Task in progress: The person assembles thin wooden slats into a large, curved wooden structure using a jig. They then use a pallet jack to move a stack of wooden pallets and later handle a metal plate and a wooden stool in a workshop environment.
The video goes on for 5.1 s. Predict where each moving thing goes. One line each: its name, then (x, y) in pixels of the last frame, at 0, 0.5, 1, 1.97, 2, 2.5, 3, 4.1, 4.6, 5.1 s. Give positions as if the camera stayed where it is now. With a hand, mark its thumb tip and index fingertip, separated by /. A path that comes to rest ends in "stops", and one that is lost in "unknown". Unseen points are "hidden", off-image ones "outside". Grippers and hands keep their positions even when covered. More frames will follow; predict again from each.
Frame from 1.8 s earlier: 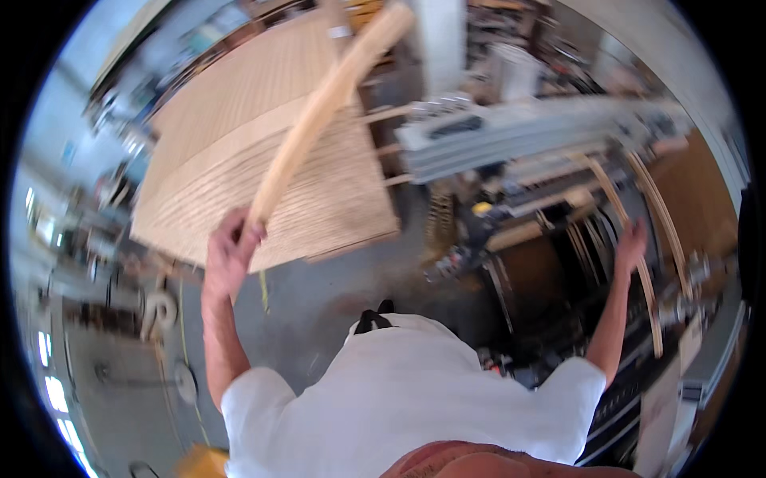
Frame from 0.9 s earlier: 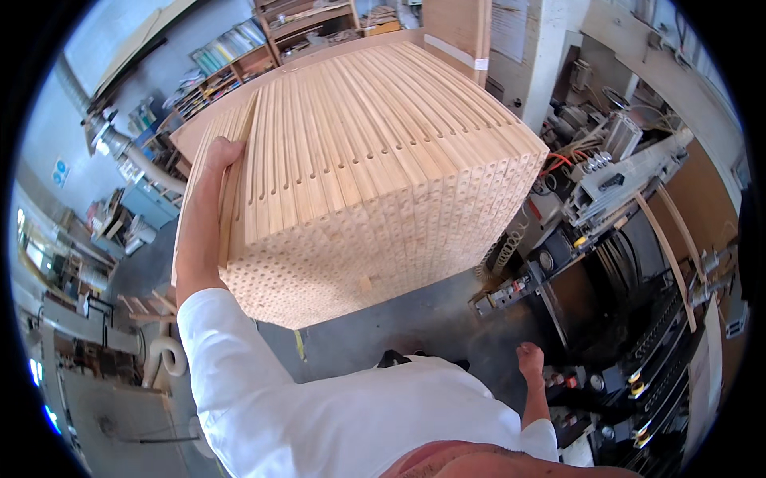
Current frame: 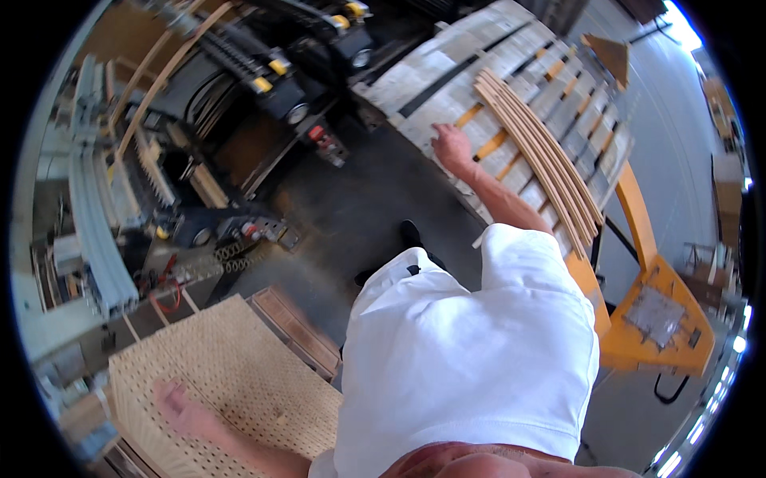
curved wooden slat: (162, 74) (162, 74) (162, 74) (201, 153) (205, 156) (214, 183) (215, 202) outside outside hidden
curved wooden slat: (535, 164) (531, 158) (468, 95) (172, 72) (170, 75) (164, 78) (164, 82) (157, 83) stops
left hand: (170, 391)/(159, 382) (321, 229)/(318, 226) (197, 108)/(192, 106) (216, 140)/(210, 130) (220, 145)/(214, 135) (225, 197)/(214, 195) (227, 208)/(216, 210) outside outside outside
right hand: (434, 140)/(433, 127) (536, 171)/(540, 168) (490, 121)/(492, 108) (189, 67)/(181, 68) (185, 71)/(176, 72) (169, 77)/(168, 75) (167, 82)/(163, 80) (157, 171)/(156, 168) (235, 189)/(236, 185) (329, 139)/(330, 128)

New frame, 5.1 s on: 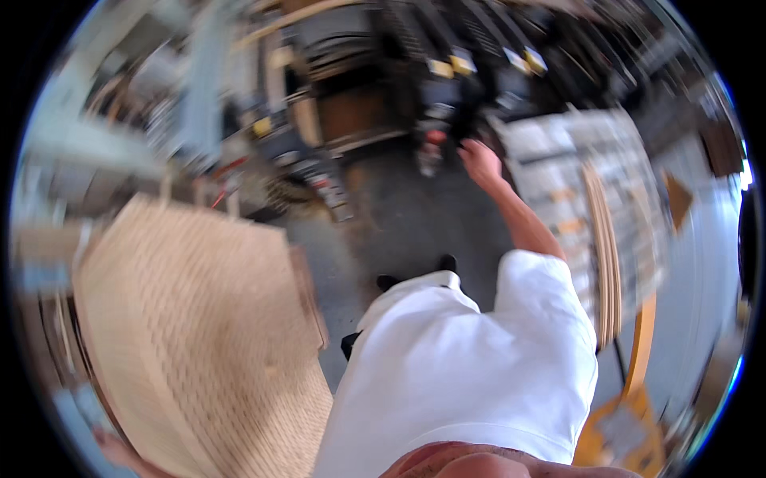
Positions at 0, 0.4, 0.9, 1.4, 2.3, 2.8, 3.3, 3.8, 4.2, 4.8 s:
curved wooden slat: (305, 13) (305, 13) (305, 13) (305, 13) (350, 91) (338, 119) (325, 139) (180, 419) outside (182, 465)
curved wooden slat: (603, 251) (603, 251) (594, 244) (563, 119) outside outside outside (306, 9) stops
left hand: (98, 426)/(94, 427) (264, 204)/(269, 202) (379, 165)/(374, 162) (341, 25)/(333, 16) (360, 103)/(357, 93) (342, 137)/(331, 130) (328, 167)/(312, 159) (190, 418)/(190, 417) outside (165, 457)/(175, 463)
right hand: (463, 151)/(466, 144) (583, 232)/(588, 226) (588, 250)/(590, 253) (566, 156)/(572, 142) (341, 18)/(333, 17) (326, 15)/(327, 12) (328, 13)/(328, 11) (291, 26)/(289, 22) (269, 118)/(263, 116) (342, 160)/(339, 157)

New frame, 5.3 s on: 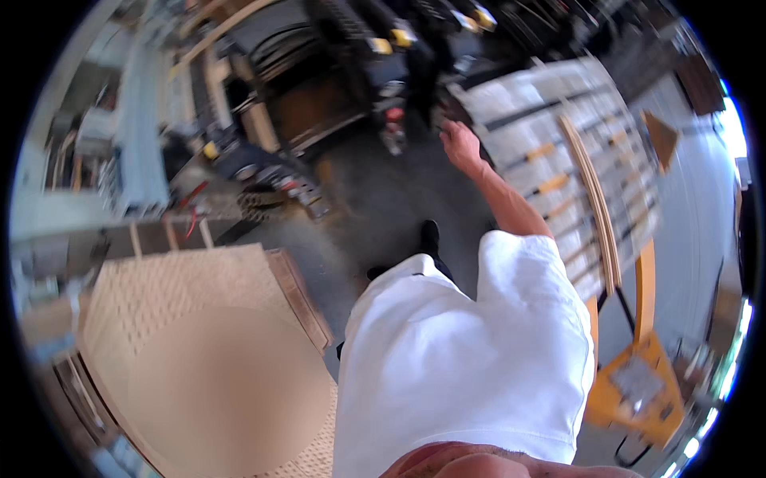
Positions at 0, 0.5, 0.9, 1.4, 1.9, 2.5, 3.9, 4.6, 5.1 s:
curved wooden slat: (233, 22) (233, 22) (233, 22) (233, 22) outside (290, 45) (149, 355) outside outside
curved wooden slat: (597, 203) (592, 219) (581, 216) (540, 119) outside (288, 1) outside stops
left hand: outside (283, 217)/(278, 209) (312, 180)/(310, 177) (283, 46)/(275, 42) (289, 20)/(284, 14) (307, 116)/(298, 110) (194, 374)/(199, 372) outside outside
right hand: (439, 137)/(440, 127) (576, 222)/(582, 217) (567, 221)/(572, 217) (539, 152)/(545, 139) (434, 24)/(430, 11) (281, 14)/(273, 12) (255, 8)/outside (252, 145)/(250, 143) (337, 163)/(336, 159)

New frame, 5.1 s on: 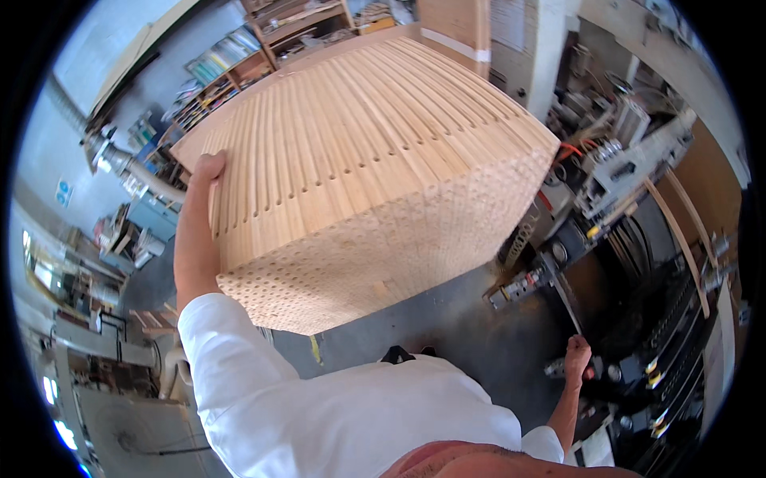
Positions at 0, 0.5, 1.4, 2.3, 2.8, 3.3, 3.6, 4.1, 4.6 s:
curved wooden slat: (685, 245) (685, 245) (685, 245) (668, 276) (626, 307) (608, 293) (602, 290) (572, 245) (177, 217)
curved wooden slat: outside outside outside (691, 352) (678, 257) (680, 244) stops
left hand: (219, 153)/(212, 169) (316, 53)/(307, 58) (610, 299)/(609, 292) (658, 285)/(662, 278) (614, 325)/(617, 314) (587, 308)/(587, 294) (581, 306)/(580, 291) (543, 300)/(527, 280) (184, 211)/(179, 222)
right hand: (571, 337)/(573, 334) (584, 457)/(594, 457) outside (680, 361)/(687, 353) (667, 247)/(669, 240) (668, 236)/(670, 231) (668, 235)/(670, 231) (670, 230)/(676, 224) (637, 229)/(639, 222)

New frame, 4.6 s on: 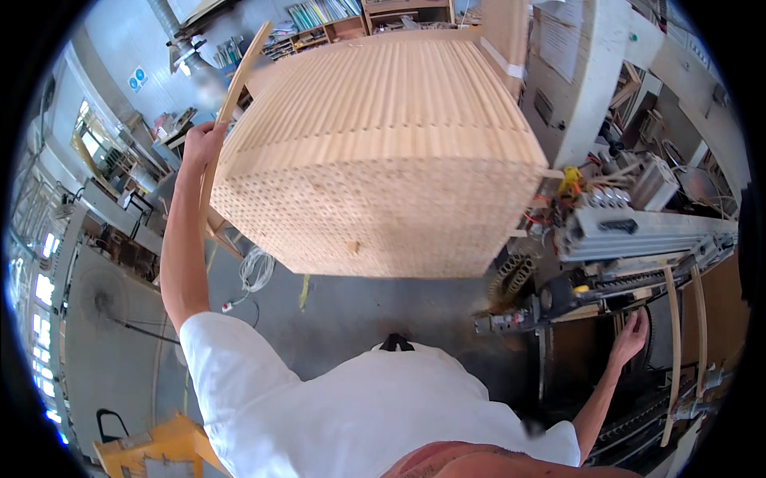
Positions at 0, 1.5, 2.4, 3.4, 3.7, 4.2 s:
curved wooden slat: (703, 329) (703, 329) (703, 329) (696, 353) (703, 355) (715, 355)
curved wooden slat: (699, 331) (699, 331) (699, 331) (691, 355) (698, 357) (709, 358)
left hand: (228, 123)/(224, 130) (317, 21)/(321, 6) (683, 342)/(691, 333) (686, 336)/(694, 330) (694, 356)/(703, 347) (709, 368)/(713, 362)
right hand: (635, 315)/(641, 310) (478, 399)/(484, 397) (457, 462)/(453, 464) (480, 448)/(475, 447) (461, 452)/(465, 452) (473, 470)/(473, 469)

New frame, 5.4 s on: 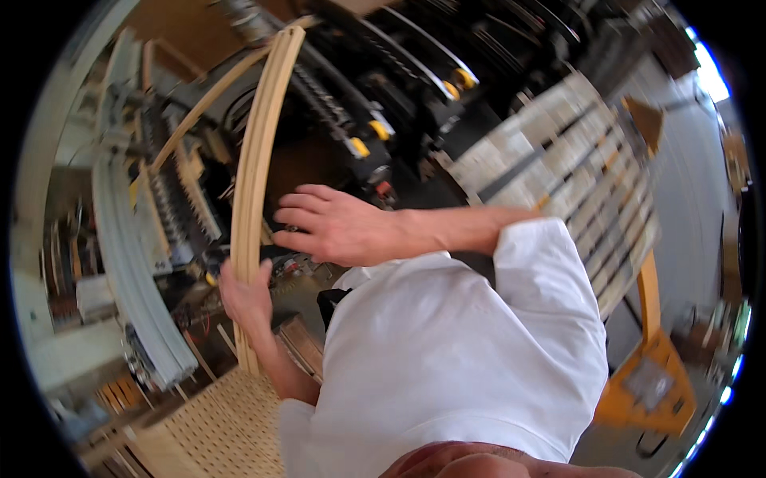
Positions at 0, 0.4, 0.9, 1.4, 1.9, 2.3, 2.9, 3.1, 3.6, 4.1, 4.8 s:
curved wooden slat: (219, 87) (219, 87) (219, 87) (219, 87) (224, 90) (242, 130) (280, 260) (281, 267) (287, 260) (288, 278) (292, 356)
curved wooden slat: (255, 185) (461, 218) (555, 217) (558, 177) (430, 127) (252, 97) (216, 91) (219, 88) (217, 91) (217, 89) (179, 129)
curved wooden slat: (244, 185) (446, 229) (547, 220) (530, 199) stops
left hand: (268, 261)/(238, 254) (411, 243)/(420, 204) (398, 232)/(398, 207) (294, 186)/(287, 182) (212, 93)/(226, 98) (242, 130)/(254, 127) (290, 261)/(301, 255) (287, 273)/(297, 266) (293, 265)/(304, 257) (301, 272)/(311, 267) (308, 350)/(301, 335)
right hand: (321, 249)/(289, 233) (457, 226)/(448, 193) (537, 217)/(553, 211) (555, 191)/(565, 181) (457, 154)/(465, 132) (292, 96)/(285, 81) (220, 102)/(216, 96) (221, 98)/(217, 92) (216, 103)/(214, 97) (216, 103)/(212, 95) (343, 319)/(311, 309)

